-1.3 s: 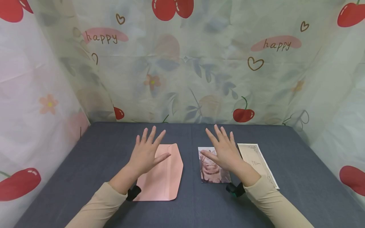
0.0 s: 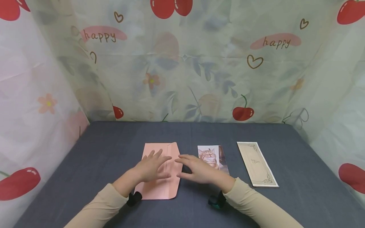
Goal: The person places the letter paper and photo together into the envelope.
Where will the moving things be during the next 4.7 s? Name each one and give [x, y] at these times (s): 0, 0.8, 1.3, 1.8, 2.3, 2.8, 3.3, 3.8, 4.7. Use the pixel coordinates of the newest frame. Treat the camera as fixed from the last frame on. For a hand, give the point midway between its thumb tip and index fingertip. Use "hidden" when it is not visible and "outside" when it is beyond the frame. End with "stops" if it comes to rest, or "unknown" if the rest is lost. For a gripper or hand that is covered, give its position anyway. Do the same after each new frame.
right hand: [177, 166] [174, 171] [174, 175] stops

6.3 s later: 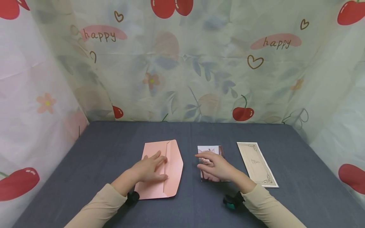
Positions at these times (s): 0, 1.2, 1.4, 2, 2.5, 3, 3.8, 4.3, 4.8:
right hand: [197, 160] [222, 153] [223, 154] [223, 156] [222, 157] [223, 156] [223, 152] [223, 149] [221, 148]

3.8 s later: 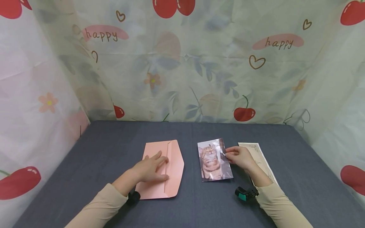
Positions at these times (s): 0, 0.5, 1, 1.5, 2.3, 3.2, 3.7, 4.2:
cat photo: [214, 160] [214, 158] [213, 157] [211, 156] [206, 157] [201, 159] [198, 161] [195, 162]
right hand: [224, 152] [224, 150] [223, 148] [221, 148] [216, 147] [210, 149] [208, 151] [205, 152]

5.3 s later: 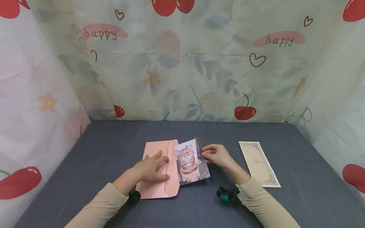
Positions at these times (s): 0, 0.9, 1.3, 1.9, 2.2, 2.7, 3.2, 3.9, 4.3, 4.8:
cat photo: [191, 161] [187, 163] [185, 163] [183, 164] [182, 164] [180, 165] [177, 165] [173, 166] stops
right hand: [202, 151] [197, 152] [196, 153] [193, 152] [192, 153] [190, 155] [188, 155] [184, 156] [183, 157] [181, 157]

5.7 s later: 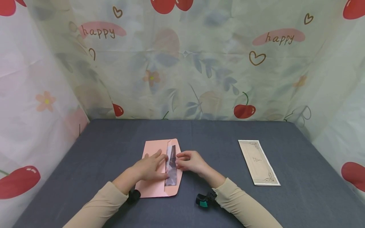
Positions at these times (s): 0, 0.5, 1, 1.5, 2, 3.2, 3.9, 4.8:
right hand: [176, 158] [175, 158] [173, 159] [170, 160] [168, 160] [188, 156] [219, 148] [254, 146]

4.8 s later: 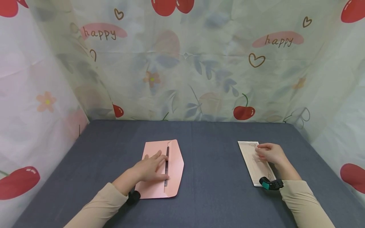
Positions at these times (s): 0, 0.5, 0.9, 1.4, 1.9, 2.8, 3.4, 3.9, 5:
folded cream letter paper: [258, 163] [258, 163] [258, 164] [258, 164] [258, 163] [255, 160] [248, 158] [245, 156] [235, 155]
right hand: [254, 147] [261, 153] [261, 155] [260, 158] [261, 157] [260, 150] [252, 147] [249, 145] [239, 144]

